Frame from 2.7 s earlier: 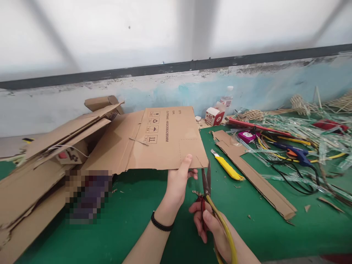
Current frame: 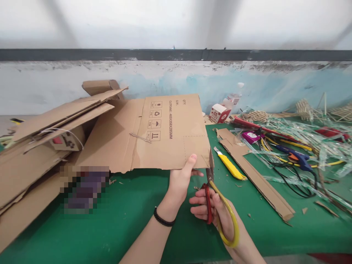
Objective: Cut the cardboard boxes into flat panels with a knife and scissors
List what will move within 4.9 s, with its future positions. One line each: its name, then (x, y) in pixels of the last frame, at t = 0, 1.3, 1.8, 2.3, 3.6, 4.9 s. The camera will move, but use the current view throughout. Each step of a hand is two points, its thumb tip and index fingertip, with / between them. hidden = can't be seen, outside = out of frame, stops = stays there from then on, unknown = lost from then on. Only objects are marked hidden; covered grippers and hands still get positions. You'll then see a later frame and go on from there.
printed cardboard sheet: (153, 134) (152, 134) (152, 134) (154, 135) (151, 140) (152, 147)
left hand: (198, 154)/(193, 149) (198, 156)/(195, 160) (198, 157)/(195, 163) (197, 160)/(194, 163) (190, 172)/(186, 173) (192, 182)/(184, 173)
right hand: (212, 189)/(197, 196) (209, 180)/(195, 187) (210, 179)/(195, 188) (211, 179)/(194, 189) (214, 193)/(192, 198) (210, 191)/(195, 188)

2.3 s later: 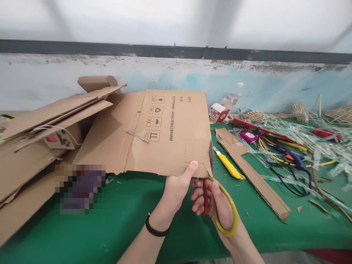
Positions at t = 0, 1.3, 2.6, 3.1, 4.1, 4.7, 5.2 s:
printed cardboard sheet: (154, 134) (151, 139) (152, 146) (152, 145) (147, 140) (212, 174) (239, 179)
scissors with yellow and red handles: (213, 183) (213, 195) (213, 194) (212, 194) (210, 201) (329, 178) (315, 171)
left hand: (197, 160)/(194, 162) (190, 171)/(186, 172) (192, 181)/(184, 172) (191, 180)/(186, 173) (189, 175)/(184, 173) (217, 236)/(214, 207) (175, 245)/(189, 210)
right hand: (212, 179)/(194, 188) (214, 193)/(192, 198) (210, 190)/(195, 187) (208, 191)/(193, 192) (208, 198)/(190, 201) (338, 182)/(290, 180) unknown

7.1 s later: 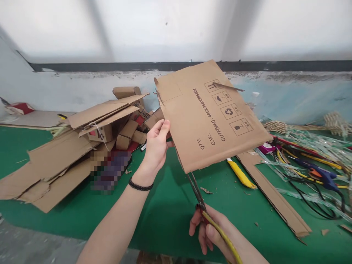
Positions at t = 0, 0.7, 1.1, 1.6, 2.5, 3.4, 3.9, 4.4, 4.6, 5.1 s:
printed cardboard sheet: (209, 116) (204, 120) (203, 121) (202, 122) (203, 125) (194, 132) (197, 132) (200, 132) (202, 133) (201, 136)
scissors with yellow and red handles: (203, 210) (199, 204) (199, 204) (200, 203) (201, 206) (207, 210) (208, 211) stops
left hand: (174, 120)/(174, 124) (174, 125)/(176, 128) (174, 126)/(176, 131) (175, 129)/(176, 133) (174, 133)/(174, 140) (172, 114)/(170, 113) (170, 119)/(170, 118) (171, 121)/(171, 119) (170, 122)/(170, 120) (172, 126)/(171, 125)
right hand: (207, 224)/(195, 230) (196, 208)/(188, 218) (195, 207)/(188, 217) (191, 205)/(195, 218) (198, 214)/(190, 219) (203, 218)/(201, 227) (203, 220)/(200, 227) (209, 221)/(202, 228) (205, 221)/(199, 227) (203, 219)/(199, 221)

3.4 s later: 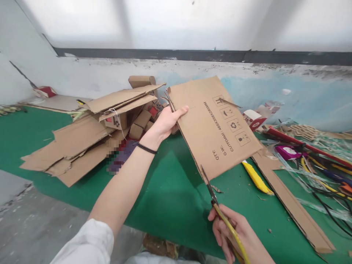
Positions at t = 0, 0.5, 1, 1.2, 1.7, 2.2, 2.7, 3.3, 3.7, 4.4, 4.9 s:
printed cardboard sheet: (212, 126) (215, 127) (218, 128) (221, 129) (219, 132) (219, 134) (217, 130) (219, 130) (217, 132) (211, 133) (217, 133)
scissors with yellow and red handles: (217, 207) (217, 208) (220, 209) (218, 209) (220, 209) (219, 210) (221, 207) (226, 209) (229, 211) (219, 207) (223, 206)
left hand: (191, 105)/(188, 104) (188, 110)/(187, 109) (188, 113)/(187, 111) (188, 114)/(187, 112) (189, 118)/(187, 117) (189, 121)/(187, 118) (183, 121)/(182, 118) (184, 121)/(182, 118) (182, 123)/(180, 120) (182, 127)/(178, 123) (185, 128)/(183, 125)
right hand: (212, 214)/(208, 222) (212, 216)/(208, 222) (219, 218)/(209, 223) (215, 217)/(206, 221) (214, 215)/(207, 216) (212, 214)/(207, 216) (214, 209)/(208, 210) (224, 212)/(214, 213) (224, 215)/(225, 227) (214, 210)/(211, 216) (215, 205)/(214, 214)

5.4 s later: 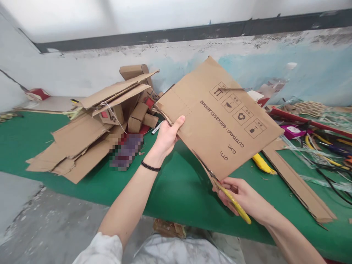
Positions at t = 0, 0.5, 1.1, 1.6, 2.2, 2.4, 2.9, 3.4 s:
printed cardboard sheet: (219, 117) (214, 123) (223, 122) (217, 121) (219, 125) stops
scissors with yellow and red handles: (222, 189) (232, 188) (243, 188) (226, 182) (227, 189) (235, 192) (229, 187) (228, 186)
left hand: (187, 116)/(185, 114) (169, 97)/(171, 98) (173, 102)/(172, 100) (170, 105)/(169, 103) (171, 104)/(171, 102) (171, 104)/(171, 103) (170, 107)/(170, 105) (174, 105)/(173, 104)
right hand: (213, 190)/(215, 196) (221, 186)/(221, 196) (231, 188)/(227, 195) (221, 183)/(217, 193) (220, 189)/(221, 204) (227, 193)/(230, 208) (222, 189)/(218, 194) (221, 189)/(220, 196)

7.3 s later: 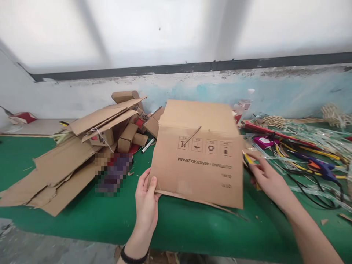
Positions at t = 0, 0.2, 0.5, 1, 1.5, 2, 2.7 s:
yellow utility knife: hidden hidden (264, 162) (216, 173) (194, 178) (190, 183) (186, 179)
left hand: (156, 173)/(150, 168) (162, 174)/(155, 165) (166, 173)/(161, 162) (166, 171)/(173, 167) (170, 180)/(179, 173) (171, 181)/(179, 173) (178, 162)/(186, 154)

